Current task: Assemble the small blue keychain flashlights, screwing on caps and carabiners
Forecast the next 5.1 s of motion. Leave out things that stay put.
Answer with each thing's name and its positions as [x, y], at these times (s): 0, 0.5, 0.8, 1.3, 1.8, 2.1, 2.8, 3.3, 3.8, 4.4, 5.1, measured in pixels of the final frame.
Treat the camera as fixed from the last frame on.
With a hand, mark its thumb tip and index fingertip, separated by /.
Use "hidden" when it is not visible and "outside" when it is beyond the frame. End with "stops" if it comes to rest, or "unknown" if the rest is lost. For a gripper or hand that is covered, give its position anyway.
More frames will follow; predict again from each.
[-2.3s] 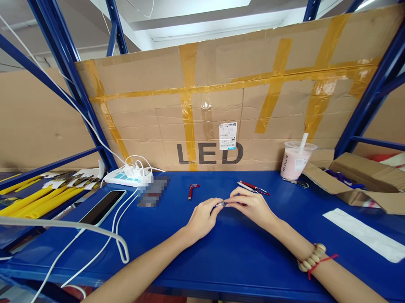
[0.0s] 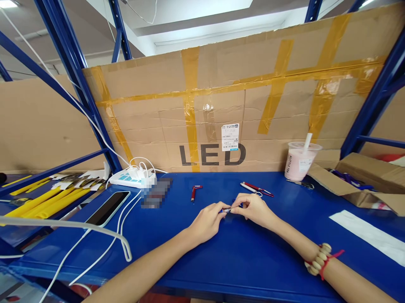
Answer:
left hand: [225, 212]/[231, 211] [224, 213]/[230, 212] [225, 213]/[231, 212] [225, 207]/[231, 207] [223, 205]/[229, 207] [223, 206]/[228, 207] [223, 206]/[228, 208] [224, 207]/[229, 208] [224, 212]/[228, 215] [223, 216]/[224, 220] [222, 218]/[228, 216]
right hand: [228, 208]/[232, 212] [227, 211]/[231, 214] [227, 211]/[230, 214] [227, 207]/[230, 209] [230, 206]/[230, 203] [230, 206]/[228, 203] [230, 206]/[228, 204] [231, 207]/[228, 204] [232, 209]/[230, 211] [227, 213]/[232, 215] [227, 215]/[232, 219]

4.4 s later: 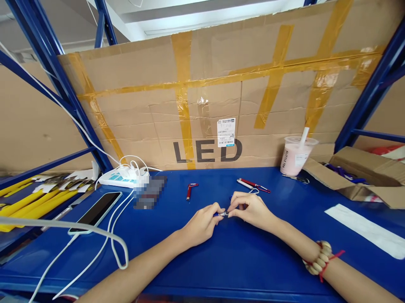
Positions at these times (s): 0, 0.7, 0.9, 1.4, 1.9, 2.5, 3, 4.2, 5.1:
blue keychain flashlight body: [220, 215] [220, 214] [220, 217] [220, 213] [221, 212] [224, 214] [223, 211] [218, 208] [216, 206]
small flashlight end cap with ring: [227, 215] [226, 214] [226, 217] [226, 213] [227, 211] [230, 215] [228, 213] [224, 207] [222, 204]
left hand: [220, 216]/[220, 220] [218, 218]/[224, 216] [218, 219]/[224, 218] [219, 216]/[225, 214] [223, 214]/[227, 211] [224, 217]/[230, 215] [225, 212]/[228, 214] [223, 204]/[224, 215] [221, 205]/[222, 215]
right hand: [224, 213]/[228, 214] [224, 215]/[228, 218] [224, 217]/[228, 219] [223, 215]/[229, 217] [225, 213]/[230, 212] [228, 216]/[233, 216] [225, 215]/[233, 219] [224, 209]/[223, 207] [222, 208]/[220, 205]

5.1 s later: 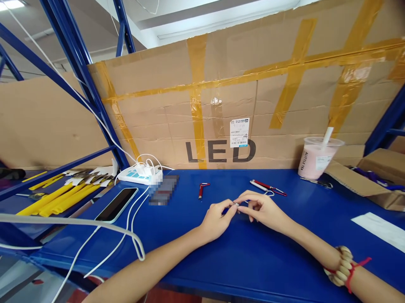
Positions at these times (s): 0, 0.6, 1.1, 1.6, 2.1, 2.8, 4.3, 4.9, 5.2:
left hand: [235, 206]/[236, 216] [233, 204]/[234, 215] [234, 205]/[234, 206] [234, 204]/[238, 207] [234, 204]/[237, 206] [236, 207]/[234, 214] [234, 212]/[239, 211] [227, 201]/[232, 202] [229, 202]/[234, 205]
right hand: [236, 208]/[233, 206] [237, 208]/[236, 206] [240, 201]/[237, 200] [240, 202]/[237, 201] [240, 201]/[237, 202] [240, 206]/[240, 208] [234, 212]/[243, 225] [238, 205]/[236, 200] [237, 207]/[233, 202]

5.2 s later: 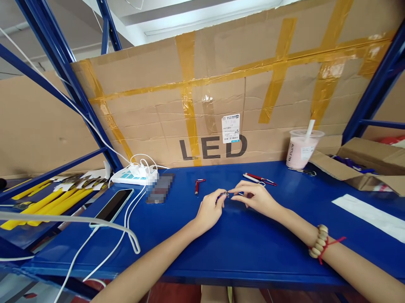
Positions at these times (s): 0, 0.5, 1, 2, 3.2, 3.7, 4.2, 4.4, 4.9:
blue keychain flashlight body: [223, 194] [227, 201] [225, 205] [224, 203] [225, 201] stops
small flashlight end cap with ring: [228, 194] [233, 201] [233, 205] [232, 204] [233, 200] [232, 198] [232, 197] stops
left hand: [224, 195]/[229, 197] [231, 202]/[233, 206] [231, 205]/[229, 208] [232, 205]/[232, 204] [231, 200]/[235, 197] [232, 198]/[234, 198] [232, 200]/[236, 199] [233, 201]/[236, 199] [230, 200]/[232, 198]
right hand: [232, 198]/[228, 194] [233, 201]/[234, 201] [231, 203]/[234, 205] [230, 204]/[233, 206] unknown

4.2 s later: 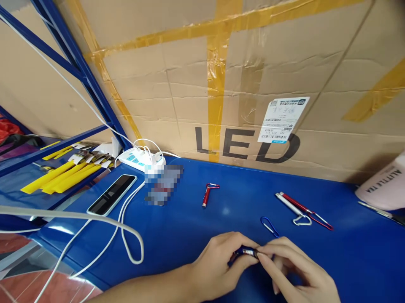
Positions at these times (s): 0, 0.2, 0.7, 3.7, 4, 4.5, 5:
blue keychain flashlight body: [246, 252] [247, 255] [246, 248] [194, 283] [248, 255] [248, 237] [250, 250]
small flashlight end cap with ring: [257, 253] [258, 258] [261, 255] [234, 244] [262, 242] [270, 243] [262, 252]
left hand: [255, 257]/[262, 254] [256, 260]/[263, 255] [252, 252]/[255, 248] [202, 285]/[208, 279] [251, 258]/[256, 259] [253, 241]/[257, 240] [253, 255]/[257, 253]
right hand: [259, 256]/[258, 255] [264, 262]/[259, 258] [268, 257]/[263, 258] [230, 239]/[236, 245] [248, 238]/[250, 245] [272, 239]/[271, 246] [261, 246]/[267, 257]

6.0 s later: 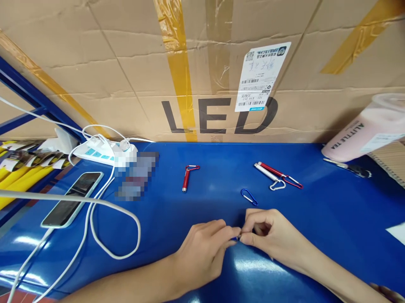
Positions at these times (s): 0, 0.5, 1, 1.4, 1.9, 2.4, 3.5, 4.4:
blue keychain flashlight body: [233, 238] [227, 228] [229, 227] [231, 235] [231, 242] [231, 238] [222, 219] [227, 223]
small flashlight end cap with ring: [239, 238] [238, 227] [237, 228] [239, 237] [241, 244] [239, 237] [235, 219] [240, 224]
left hand: [231, 237]/[240, 237] [231, 230]/[241, 228] [230, 228]/[239, 228] [234, 238]/[237, 239] [235, 242]/[233, 247] [234, 238]/[237, 238] [228, 219]/[234, 218] [228, 224]/[239, 223]
right hand: [236, 235]/[246, 243] [237, 224]/[243, 228] [255, 230]/[241, 230] [251, 230]/[242, 236] [244, 232]/[244, 246] [237, 229]/[245, 241] [244, 222]/[238, 220] [249, 225]/[241, 224]

